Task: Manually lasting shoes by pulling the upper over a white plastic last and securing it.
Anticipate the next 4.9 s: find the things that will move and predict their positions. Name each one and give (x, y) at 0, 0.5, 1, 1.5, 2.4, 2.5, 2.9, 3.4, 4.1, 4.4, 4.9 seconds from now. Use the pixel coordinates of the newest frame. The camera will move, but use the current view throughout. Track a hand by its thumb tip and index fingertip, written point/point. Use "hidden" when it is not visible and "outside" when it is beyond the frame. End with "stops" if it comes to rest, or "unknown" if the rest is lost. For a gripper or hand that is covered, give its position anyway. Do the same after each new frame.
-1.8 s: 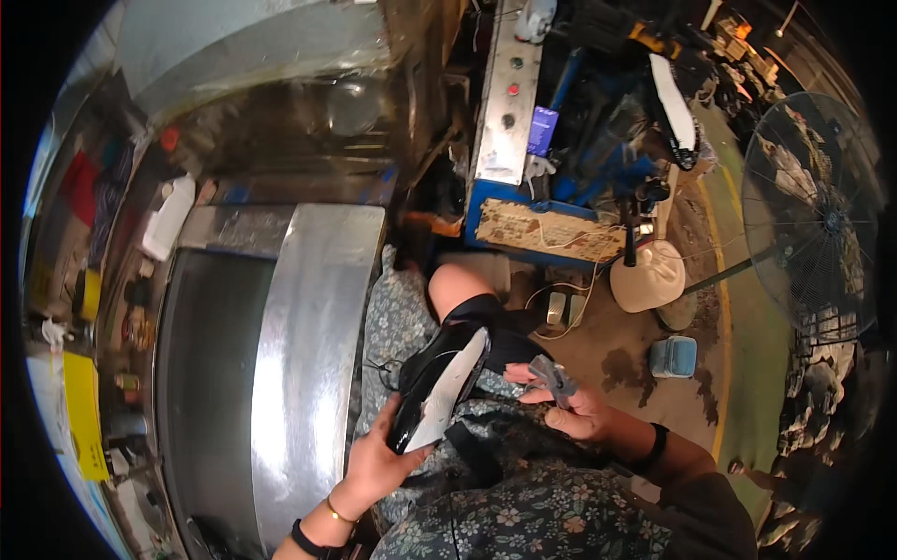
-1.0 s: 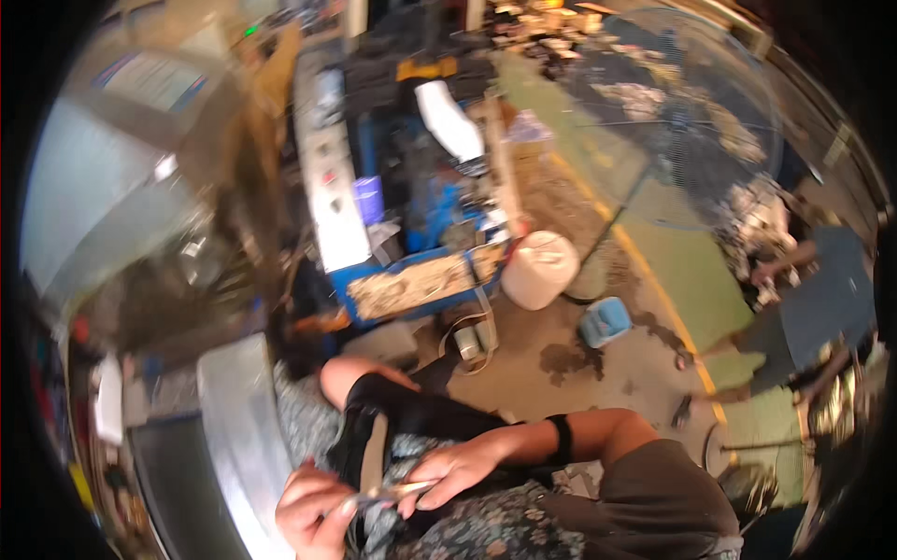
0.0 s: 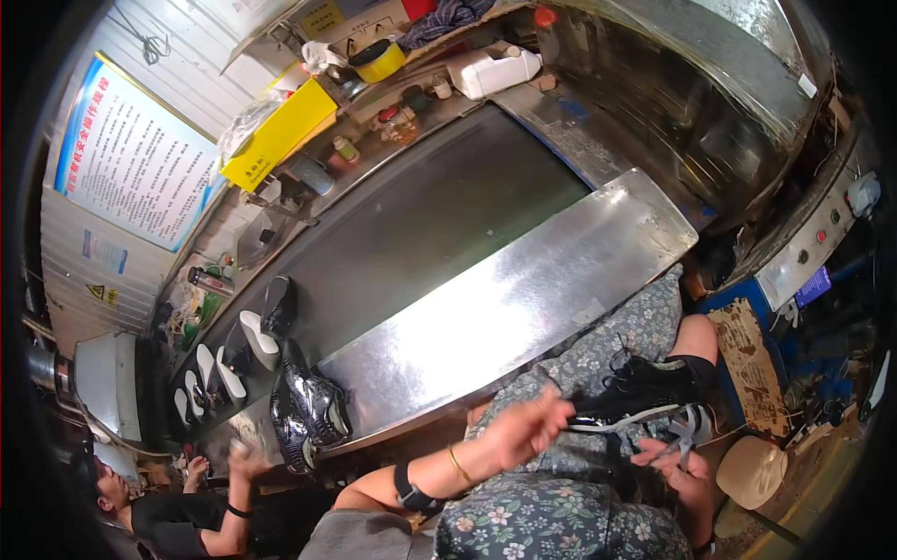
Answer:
metal lasting pliers: (683, 438) (687, 430) (679, 415) (641, 425) (629, 440) (626, 443) (652, 446) (677, 400) (679, 391) (683, 377) (691, 397)
left hand: (550, 401)/(559, 414) (588, 437)/(593, 408) (622, 412)/(623, 382) (614, 438)/(595, 403) (615, 409)/(619, 395) (626, 405)/(619, 398) (621, 412)/(620, 391) (636, 389)/(634, 364) (400, 355)/(381, 355) (306, 374)/(313, 380) (396, 359)/(381, 355)
right hand: (671, 471)/(658, 467) (675, 468)/(657, 459) (669, 457)/(655, 448) (653, 457)/(656, 461) (631, 463)/(646, 457) (630, 466)/(642, 460) (663, 480)/(656, 464) (684, 429)/(677, 433) (685, 411)/(693, 424) (687, 401)/(698, 415) (690, 416)/(694, 427)

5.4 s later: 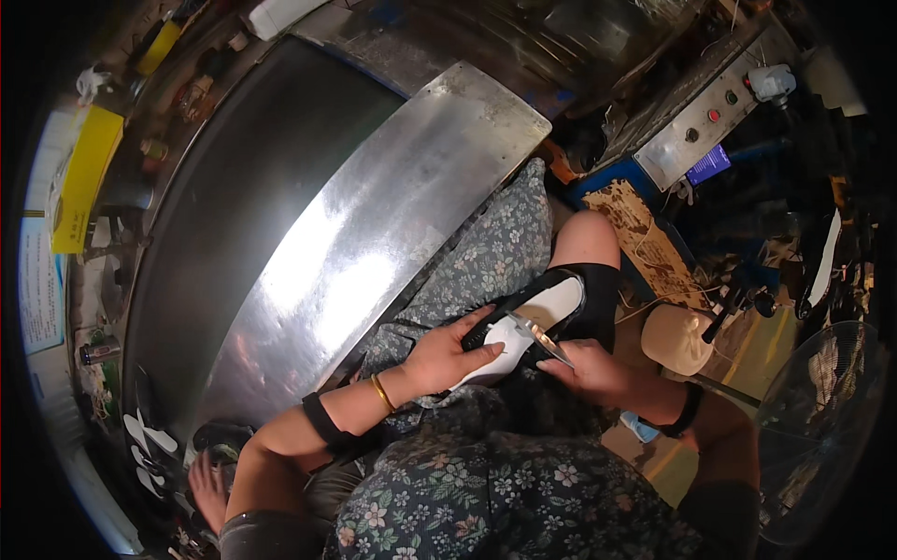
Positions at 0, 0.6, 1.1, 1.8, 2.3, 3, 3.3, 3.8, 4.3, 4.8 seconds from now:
black patent lace-up shoe on a last: (521, 328) (514, 335) (512, 339) (507, 337) (497, 328) (557, 345) (554, 344) (551, 332) (557, 333) (565, 332)
metal lasting pliers: (541, 339) (525, 357) (562, 352) (537, 350) (553, 305) (627, 348) (608, 373) (547, 359) (545, 370) (586, 346)
left hand: (500, 353)/(489, 304) (519, 317)/(504, 307) (520, 320)/(493, 302) (536, 305)/(507, 299) (476, 369)/(463, 316) (530, 352)/(527, 308) (548, 327)/(519, 319) (506, 363)/(499, 311) (534, 364)/(527, 296) (529, 353)/(540, 298)
right hand: (543, 367)/(555, 364) (529, 387)/(545, 382) (565, 390)/(566, 387) (543, 379)/(559, 379) (549, 336)/(561, 341) (613, 369)/(601, 380) (600, 405)/(587, 410) (560, 389)/(574, 386) (562, 389)/(575, 380) (591, 373)/(609, 365)

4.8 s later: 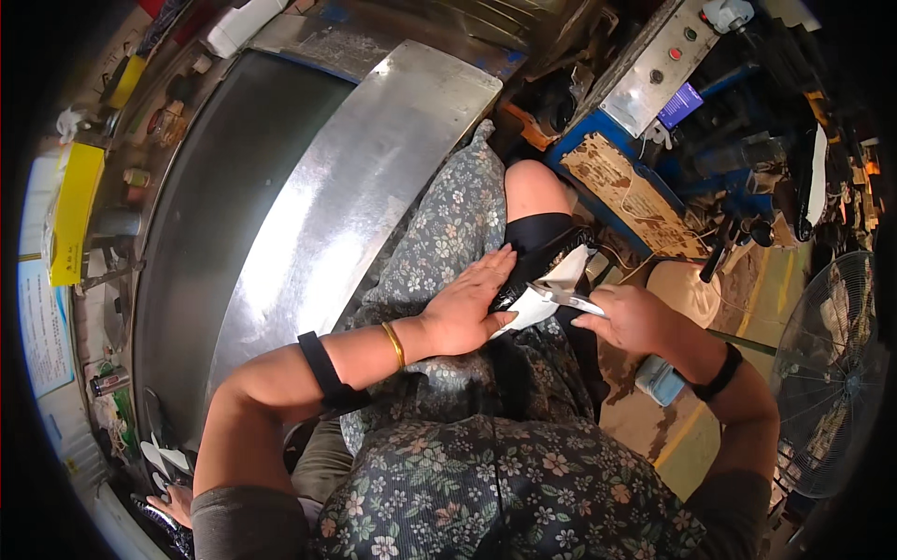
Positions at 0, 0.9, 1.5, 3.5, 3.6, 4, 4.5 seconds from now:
black patent lace-up shoe on a last: (540, 284) (547, 295) (476, 323) (275, 216) (289, 221) (259, 258) (259, 258)
metal lasting pliers: (566, 297) (572, 291) (350, 169) (365, 187) stops
black patent lace-up shoe on a last: (814, 181) (814, 181) (814, 181) (814, 181) (849, 204) (750, 129) (446, 365)
left hand: (508, 313)/(511, 253) (554, 306)/(524, 253) (482, 353)/(487, 275) (335, 284)/(282, 235) (358, 293)/(312, 249) (418, 253)/(422, 223) (313, 323)/(309, 265)
right hand: (579, 327)/(599, 316) (584, 318)/(600, 318) (382, 193)/(381, 167) (750, 130)/(770, 102) (807, 175)/(830, 163) (711, 216)/(764, 165) (528, 367)/(503, 317)

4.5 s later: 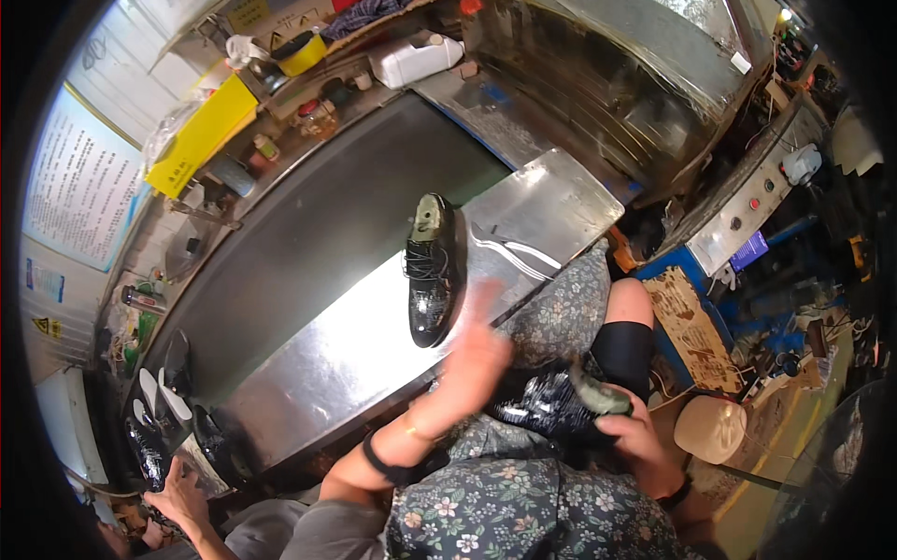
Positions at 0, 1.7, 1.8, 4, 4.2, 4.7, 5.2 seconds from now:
black patent lace-up shoe on a last: (558, 400) (619, 251) (658, 252) hidden hidden hidden hidden
black patent lace-up shoe on a last: (220, 444) hidden hidden hidden (205, 391) (372, 310) (386, 305)
left hand: (486, 334)/(483, 294) (534, 311)/(504, 252) (528, 317)/(504, 260) (287, 296)/(291, 288) (470, 276)/(481, 266) (442, 282)/(435, 274) (409, 320)/(361, 317)
right hand: (607, 420)/(596, 382) (618, 309)/(627, 256) (650, 313)/(662, 259) (634, 310)/(628, 302) (614, 320)/(614, 313) (609, 353)/(605, 348) (602, 360)/(599, 355)

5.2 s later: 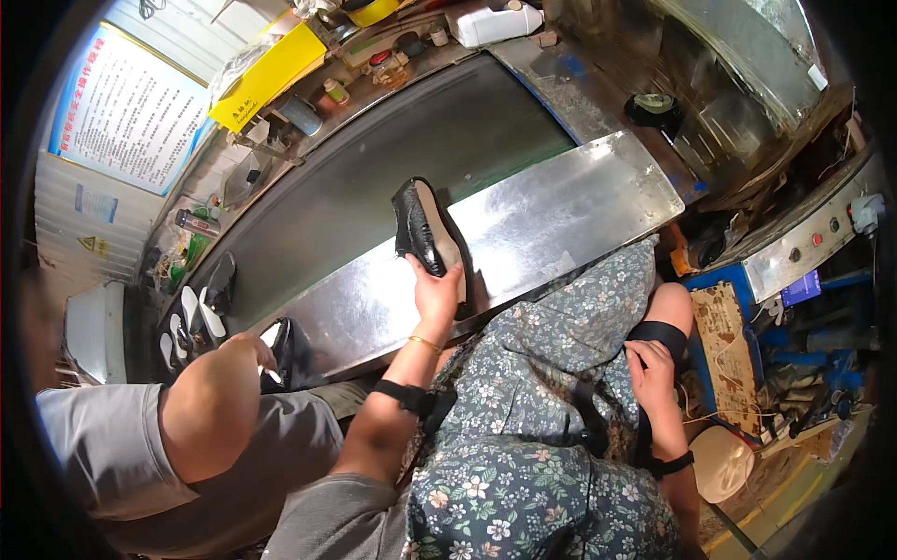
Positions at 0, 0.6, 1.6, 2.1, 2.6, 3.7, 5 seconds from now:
black patent lace-up shoe on a last: (428, 235) (644, 330) (582, 302) (584, 311) (657, 352) (623, 327) (610, 328)
left hand: (456, 266)/(410, 254) (551, 333)/(572, 331) (534, 235)/(590, 261) (568, 250)/(600, 268) (618, 277)/(657, 285) (631, 316)/(634, 253) (595, 253)/(613, 259)
right hand: (634, 351)/(633, 345) (760, 393)/(747, 329) (569, 370)/(630, 296) (588, 326)/(604, 287) (710, 284)/(678, 256) (632, 304)/(639, 262) (618, 343)/(626, 319)

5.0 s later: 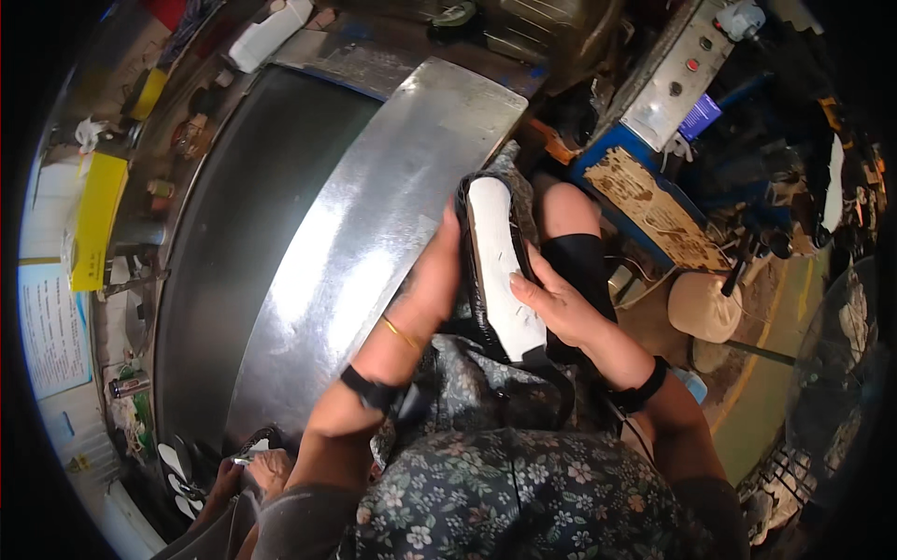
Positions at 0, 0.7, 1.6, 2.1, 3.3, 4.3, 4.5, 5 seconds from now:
black patent lace-up shoe on a last: (500, 269) (503, 264) (494, 329) (519, 326) (530, 309) (536, 304) (543, 296) (541, 293)
left hand: (439, 203)/(465, 196) (427, 204)/(448, 195) (516, 332)/(537, 261) (553, 334)/(572, 301) (535, 309)/(524, 287) (545, 297)/(535, 284) stops
right hand: (513, 284)/(516, 246) (528, 280)/(524, 222) (538, 343)/(514, 282) (572, 313)/(570, 304) (556, 276)/(553, 268) (556, 273)/(550, 261) stops

